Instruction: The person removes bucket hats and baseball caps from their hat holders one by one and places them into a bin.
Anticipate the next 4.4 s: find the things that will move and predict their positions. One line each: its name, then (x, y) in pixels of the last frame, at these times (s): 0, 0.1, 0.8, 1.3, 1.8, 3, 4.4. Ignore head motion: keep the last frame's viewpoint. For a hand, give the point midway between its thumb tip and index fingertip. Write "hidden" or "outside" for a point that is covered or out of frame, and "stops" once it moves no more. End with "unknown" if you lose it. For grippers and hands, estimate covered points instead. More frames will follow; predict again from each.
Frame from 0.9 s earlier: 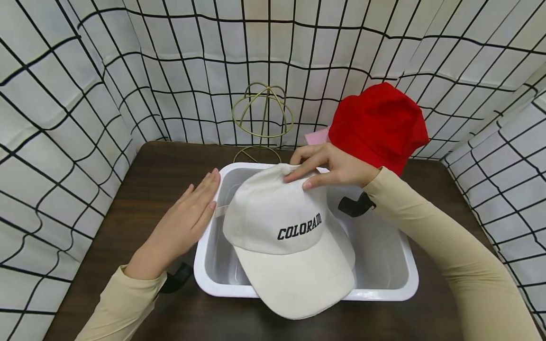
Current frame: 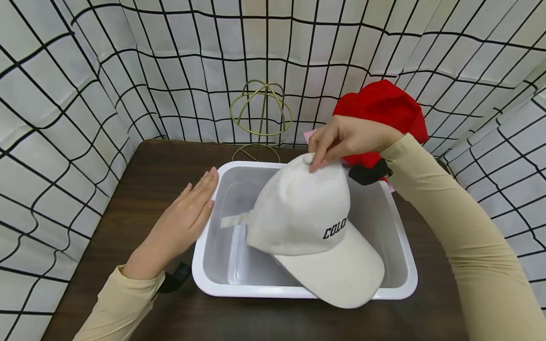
white Colorado baseball cap: (311, 225) (309, 237) (291, 239) (294, 215) (298, 244) (293, 252) (298, 243)
right hand: (302, 166) (296, 176) (262, 186) (289, 155) (266, 212) (242, 227) (339, 123)

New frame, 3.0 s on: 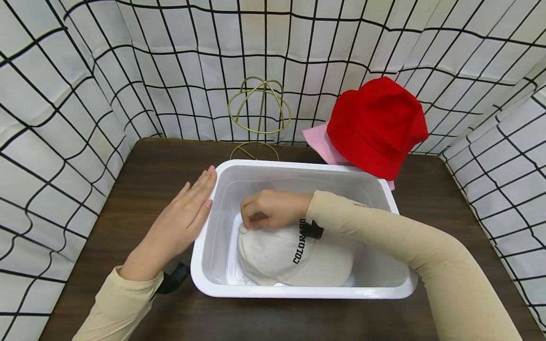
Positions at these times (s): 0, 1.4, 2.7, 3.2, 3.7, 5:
white Colorado baseball cap: (293, 251) (306, 243) stops
red bucket hat: (377, 125) (377, 125) (380, 127) (379, 126) (380, 124) (395, 113)
right hand: (241, 226) (339, 120) (399, 105) (393, 108) (401, 101) (422, 73)

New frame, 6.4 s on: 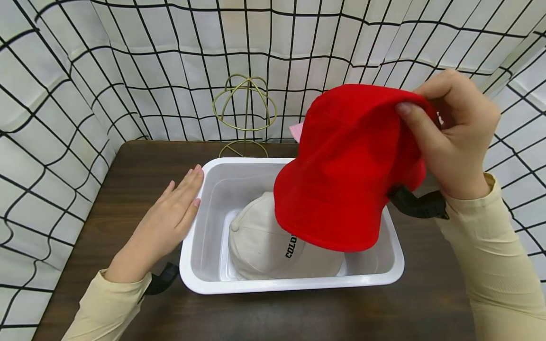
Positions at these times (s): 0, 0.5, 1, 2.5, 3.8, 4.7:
red bucket hat: (346, 169) (318, 226) (287, 227) (257, 233) (258, 232) (261, 240)
right hand: (396, 100) (351, 163) (297, 171) (245, 199) (250, 184) (230, 239)

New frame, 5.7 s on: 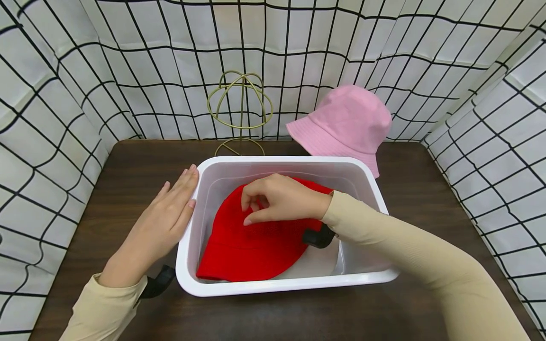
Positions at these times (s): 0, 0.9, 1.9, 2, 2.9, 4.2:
right hand: (238, 218) (298, 170) (342, 126) (347, 122) (362, 108) (356, 112)

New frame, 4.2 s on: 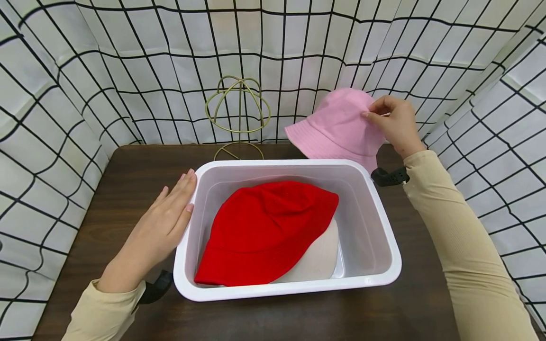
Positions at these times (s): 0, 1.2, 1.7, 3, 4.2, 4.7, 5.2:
pink bucket hat: (340, 129) (355, 112) (365, 106) (402, 120) hidden hidden (319, 219)
right hand: (353, 114) (378, 81) (394, 72) (426, 75) unknown

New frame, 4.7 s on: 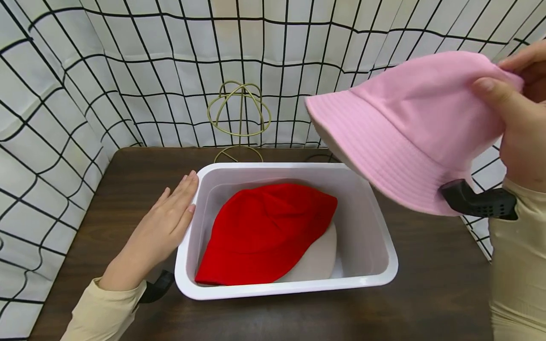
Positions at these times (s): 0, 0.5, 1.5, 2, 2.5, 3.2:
pink bucket hat: hidden (320, 213) (271, 216) (269, 221) (267, 222) hidden

